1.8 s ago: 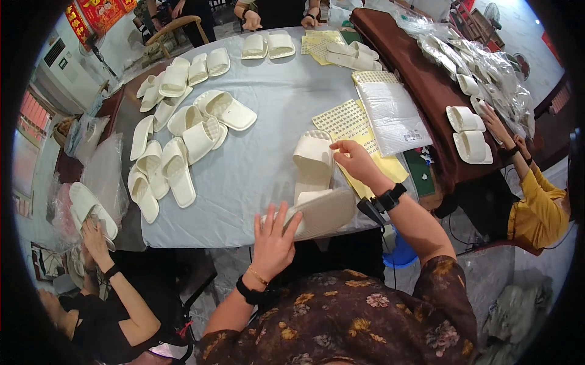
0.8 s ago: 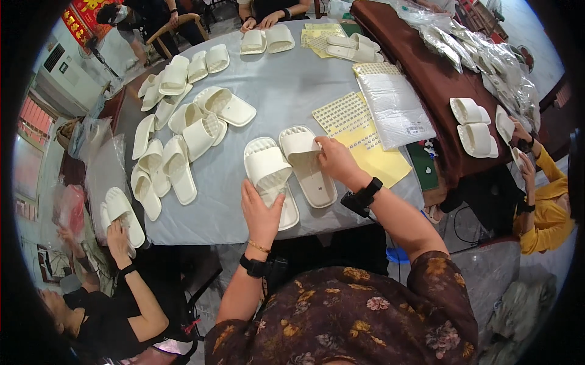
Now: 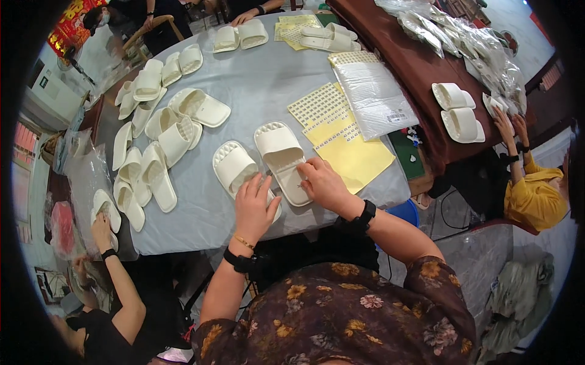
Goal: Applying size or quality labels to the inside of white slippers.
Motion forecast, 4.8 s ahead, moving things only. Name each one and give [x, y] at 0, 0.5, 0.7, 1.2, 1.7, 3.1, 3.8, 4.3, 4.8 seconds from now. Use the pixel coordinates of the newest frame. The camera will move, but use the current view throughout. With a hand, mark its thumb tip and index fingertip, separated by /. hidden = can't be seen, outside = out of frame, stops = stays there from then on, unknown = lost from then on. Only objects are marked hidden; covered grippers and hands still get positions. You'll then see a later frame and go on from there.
small size sticker: hidden hidden hidden hidden hidden hidden hidden [300, 172] [298, 185]
left hand: [277, 199]/[269, 178] [291, 201]/[285, 179] [296, 202]/[286, 180] [297, 203]/[286, 181] [297, 202]/[287, 179] [297, 204]/[297, 188] [297, 203]/[296, 187] [298, 202]/[291, 183] [297, 203]/[289, 183]
right hand: [304, 183]/[301, 169] [305, 182]/[302, 174] [302, 188]/[301, 184] [333, 139]/[331, 133] [333, 123]/[331, 120] [312, 126]/[311, 123] [314, 129]/[312, 122] [308, 171]/[306, 168] [304, 188]/[303, 185]

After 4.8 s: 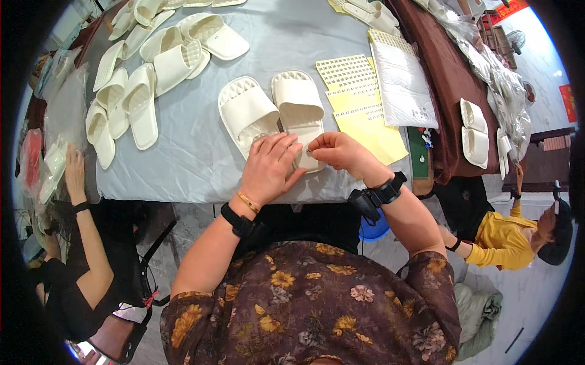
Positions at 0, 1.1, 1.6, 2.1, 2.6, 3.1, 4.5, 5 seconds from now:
white slipper: [251, 119] [265, 123] [240, 103] [117, 76] [110, 125] stops
white slipper: [299, 117] [303, 118] [268, 105] [143, 90] [141, 112] stops
white slipper: [475, 147] [475, 147] [475, 147] [475, 147] [462, 140] [385, 132] [244, 126] [245, 126]
white slipper: [473, 117] [473, 117] [473, 117] [473, 117] [462, 112] [405, 84] [295, 117] [299, 120]
left hand: [301, 169]/[300, 145] [288, 151]/[280, 130] [264, 115]/[244, 107] [135, 80]/[125, 68] [179, 149]/[172, 131] [278, 192]/[271, 151] [299, 167]/[307, 141] [302, 168]/[308, 143]
right hand: [313, 155]/[311, 151] [332, 157]/[329, 146] [335, 159]/[331, 149] [455, 140]/[464, 134] [472, 126]/[471, 126] [422, 132]/[413, 112] [319, 159]/[321, 142] [355, 100]/[354, 96]

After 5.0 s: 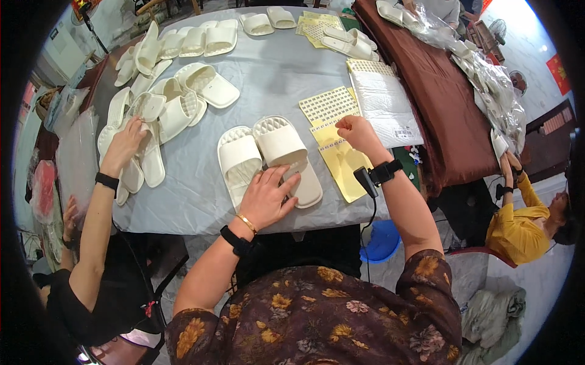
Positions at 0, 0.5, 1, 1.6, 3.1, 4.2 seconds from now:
right hand: [339, 131]/[338, 127] [331, 123]/[327, 119] [326, 121]/[326, 119] [326, 121]/[326, 119] [303, 178]/[300, 172] [317, 182]/[314, 171]

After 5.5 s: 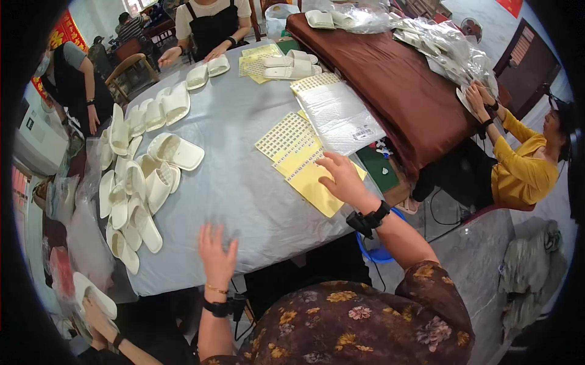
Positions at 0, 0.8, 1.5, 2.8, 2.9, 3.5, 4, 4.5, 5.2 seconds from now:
white slipper: hidden hidden [425, 111] [295, 183] [285, 193] [242, 242] [236, 226] [223, 217] [223, 217]
white slipper: hidden hidden [412, 86] [288, 129] [278, 139] [256, 191] [257, 194] [256, 201] [258, 201]
yellow sticker sheet, mostly used: [318, 187] [343, 174] [333, 179] stops
left hand: [233, 242]/[220, 226] [252, 241]/[238, 225] [246, 242]/[233, 227] [287, 241]/[254, 212] [285, 239]/[251, 211] [251, 231]/[221, 218] [236, 219]/[217, 204] [265, 235]/[251, 218] [272, 231]/[270, 215]
right hand: [323, 176]/[320, 163] [312, 189]/[308, 166] [332, 165]/[336, 143] [316, 160]/[305, 142] [305, 170]/[293, 152] [290, 212]/[288, 189] [283, 219]/[288, 201] [278, 242]/[281, 218] [300, 215]/[298, 204]

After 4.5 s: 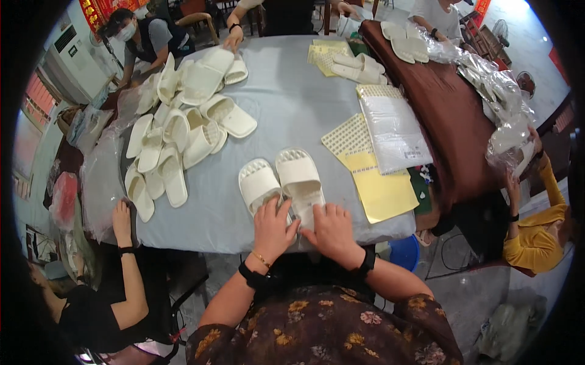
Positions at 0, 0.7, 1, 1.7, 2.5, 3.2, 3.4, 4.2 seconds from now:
left hand: [297, 222]/[289, 201] [305, 220]/[309, 204] [304, 221]/[307, 205] [306, 222]/[308, 204] [305, 220]/[307, 203] [308, 221]/[309, 204] stops
right hand: [306, 232]/[317, 210] [337, 213]/[338, 201] [377, 189]/[379, 184] [357, 178]/[356, 170] [356, 177]/[356, 172] [358, 179]/[358, 174] stops

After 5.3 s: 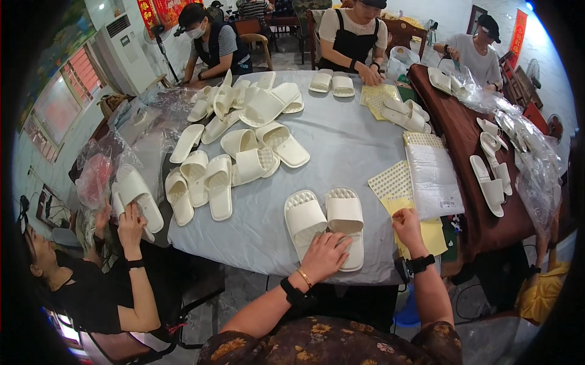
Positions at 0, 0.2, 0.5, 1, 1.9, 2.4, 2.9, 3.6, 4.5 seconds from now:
yellow sticker sheet, mostly used: [422, 231] [422, 235] [419, 229] [423, 234] [421, 233] [406, 235] stops
right hand: [396, 223]/[397, 216] [397, 224]/[398, 218] [394, 218]/[395, 211] [393, 224]/[394, 217] [399, 219]/[401, 212] [403, 200]/[403, 194] [397, 197]/[397, 196] [398, 198]/[398, 195] [396, 204]/[398, 198]

